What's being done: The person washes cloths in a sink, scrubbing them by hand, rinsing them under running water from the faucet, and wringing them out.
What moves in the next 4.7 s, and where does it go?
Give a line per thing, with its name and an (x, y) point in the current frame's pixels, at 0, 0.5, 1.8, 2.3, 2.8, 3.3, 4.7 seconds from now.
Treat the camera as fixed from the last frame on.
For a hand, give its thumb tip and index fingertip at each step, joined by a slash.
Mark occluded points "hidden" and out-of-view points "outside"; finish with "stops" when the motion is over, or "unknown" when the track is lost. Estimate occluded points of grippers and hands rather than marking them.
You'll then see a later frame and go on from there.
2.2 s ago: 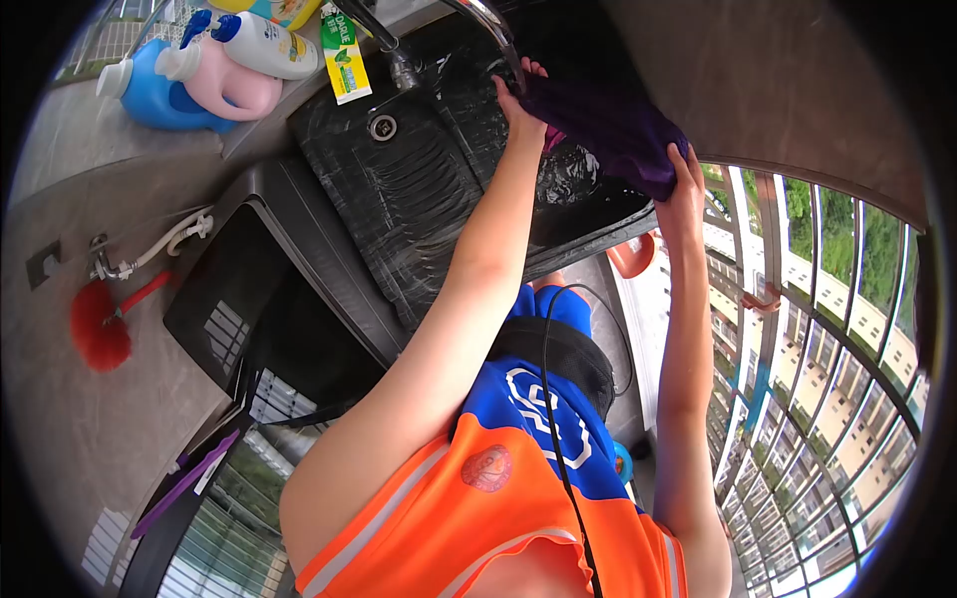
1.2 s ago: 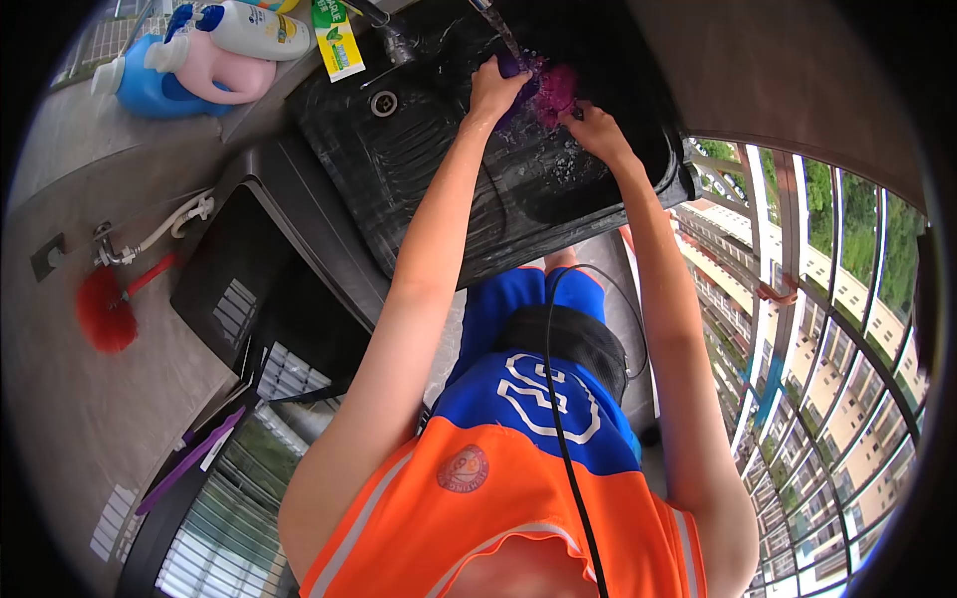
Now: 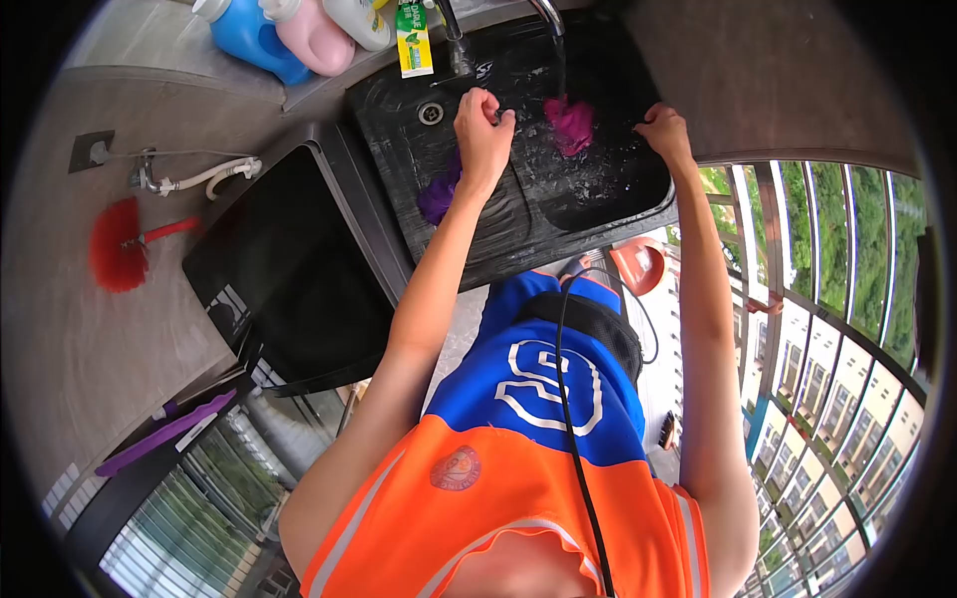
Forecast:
left hand: (509, 111)/(493, 110) (487, 231)/(463, 200) (429, 470)/(424, 466) (506, 408)/(499, 388) (578, 432)/(591, 422) (605, 464)/(606, 463) (599, 422)/(606, 415)
right hand: (640, 125)/(649, 117) (626, 146)/(663, 102) (676, 418)/(675, 402) (648, 377)/(636, 363) (634, 382)/(615, 382) (604, 475)/(602, 462) (593, 483)/(585, 477)

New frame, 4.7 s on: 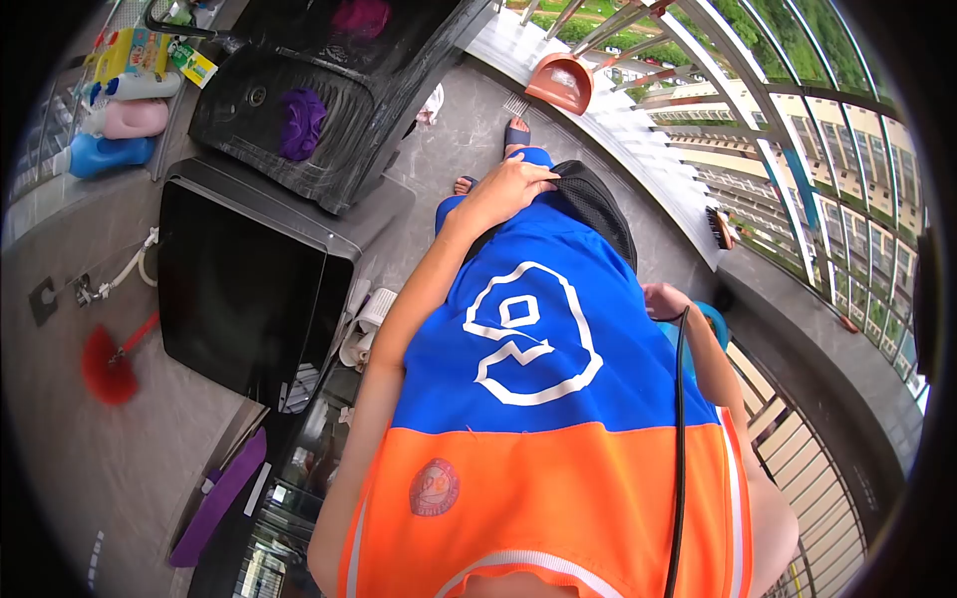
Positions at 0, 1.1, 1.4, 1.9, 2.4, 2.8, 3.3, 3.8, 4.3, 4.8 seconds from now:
purple cloth: (301, 123) (301, 123) (298, 111) outside (328, 21) (310, 11) outside (328, 5) (346, 27) (356, 25)
left hand: (551, 187)/(556, 177) (323, 110)/(303, 109) (305, 104)/(289, 113) outside (270, 9)/(280, 22) (276, 16)/(269, 16) (271, 27)/(278, 23) (297, 18)/(302, 14) (362, 24)/(350, 20) (351, 14)/(346, 19)
right hand: (646, 297)/(634, 297) (395, 21)/(391, 30) (313, 80)/(321, 87) outside/(338, 5) outside/(337, 9) outside outside outside (363, 25)/(370, 19) (353, 13)/(362, 9)

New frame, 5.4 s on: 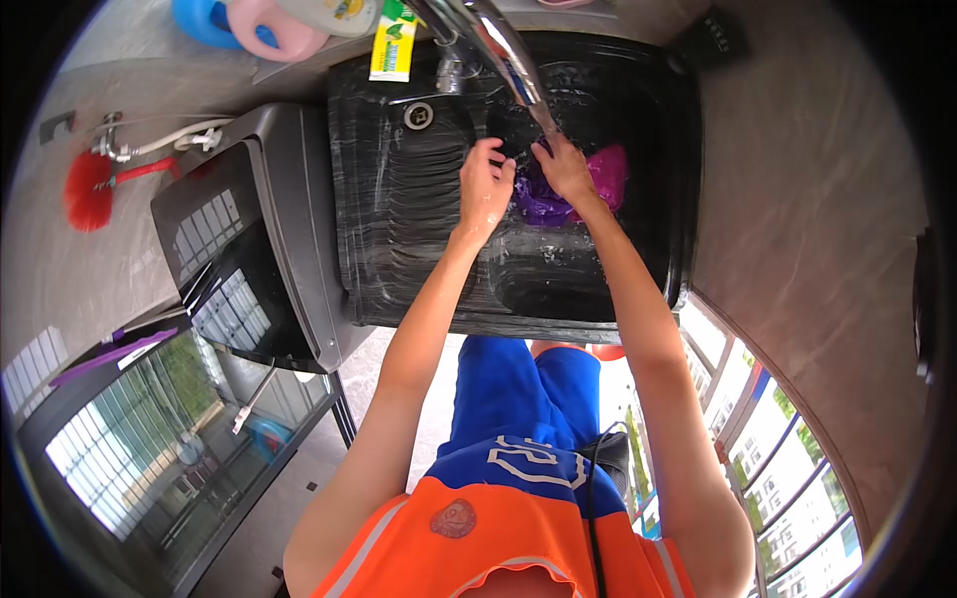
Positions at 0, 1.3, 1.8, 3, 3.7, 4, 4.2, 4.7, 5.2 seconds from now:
purple cloth: (541, 199) (538, 228) (569, 244) (477, 291) (560, 260) (625, 232) (648, 228) (580, 237) (591, 280)
left hand: (508, 162)/(495, 148) (500, 184)/(514, 194) (519, 225)/(489, 193) (480, 261)/(474, 227) (501, 168)/(473, 138) (571, 202)/(593, 195) (575, 189)/(588, 200) (447, 149)/(458, 150) (334, 136)/(345, 79)
right hand: (535, 145)/(553, 143) (561, 214)/(560, 183) (655, 206)/(655, 178) (498, 254)/(504, 199) (597, 238)/(577, 178) (675, 267)/(661, 173) (720, 238)/(712, 168) (710, 160)/(705, 163) (795, 136)/(809, 137)

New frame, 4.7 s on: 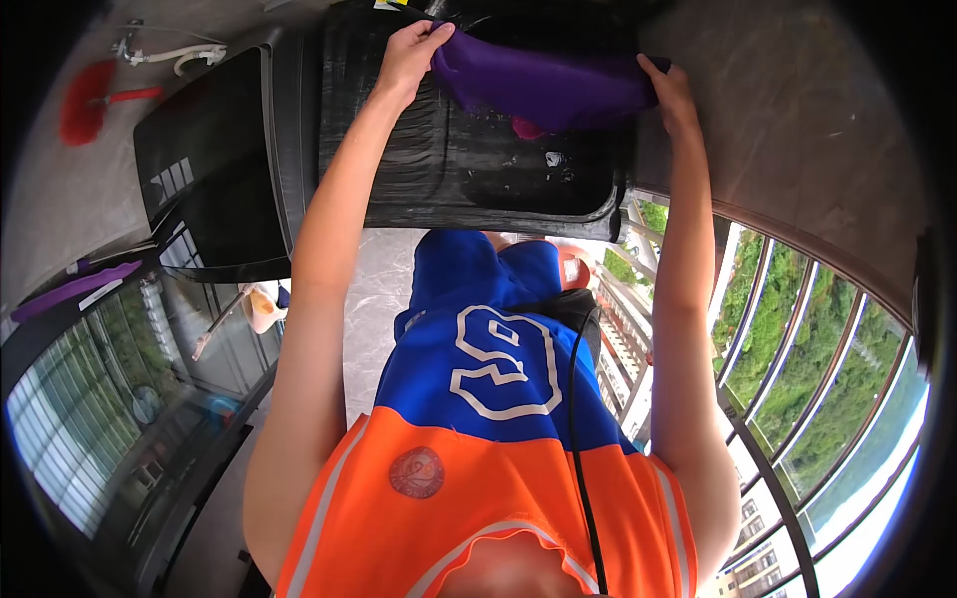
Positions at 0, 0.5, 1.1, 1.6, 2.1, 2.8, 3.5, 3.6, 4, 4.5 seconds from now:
purple cloth: (541, 85) (550, 45) (513, 74) (539, 59) (560, 138) (584, 84) (573, 115) (552, 97) (515, 95) (481, 88)
left hand: (448, 28)/(453, 33) outside (390, 38)/(386, 22) (470, 45)/(454, 50) (587, 90)/(571, 96) (504, 75)/(554, 59) (467, 51)/(495, 42) (512, 48)/(558, 46) (494, 47)/(498, 32) (487, 36)/(502, 39)
right hand: (637, 55)/(636, 65) (681, 12)/(706, 31) (646, 38)/(636, 20) (624, 55)/(625, 52) (588, 63)/(565, 94) (594, 85)/(583, 96) (638, 126)/(638, 140) (574, 78)/(590, 97) (535, 54)/(540, 78) (526, 81)/(453, 100)

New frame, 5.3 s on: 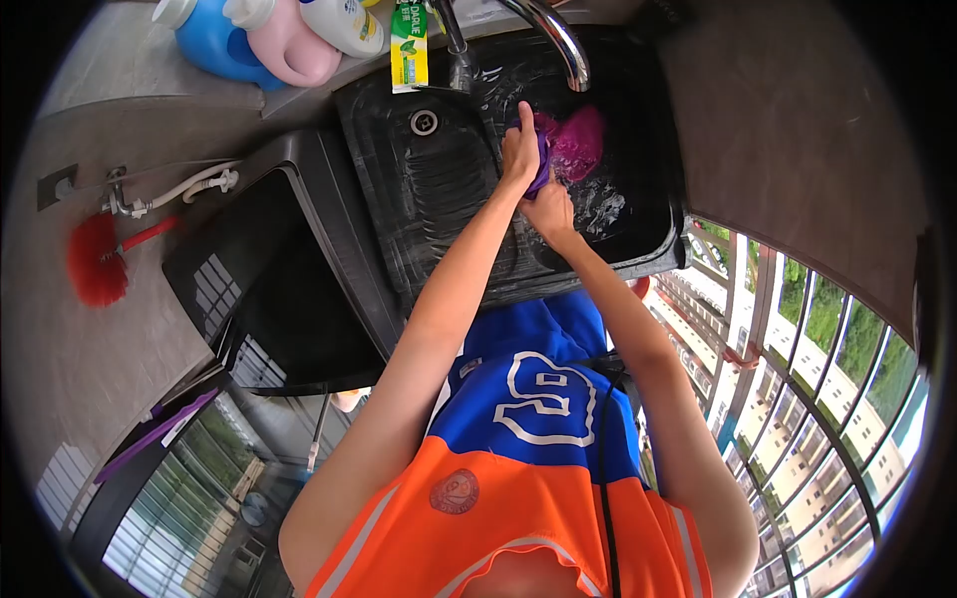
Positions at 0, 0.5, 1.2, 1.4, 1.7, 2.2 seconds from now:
purple cloth: (538, 158) (566, 173) (569, 166) (560, 190) (555, 184) (497, 287)
left hand: (527, 106)/(538, 144) (573, 105)/(596, 110) (569, 132)/(557, 135) (544, 161)/(541, 170) (530, 163)/(530, 174) (482, 377)/(479, 368)
right hand: (519, 196)/(547, 173) (594, 185)/(533, 181) (569, 200)/(575, 185) (577, 207)/(578, 196) (571, 202)/(570, 180) (514, 312)/(510, 277)

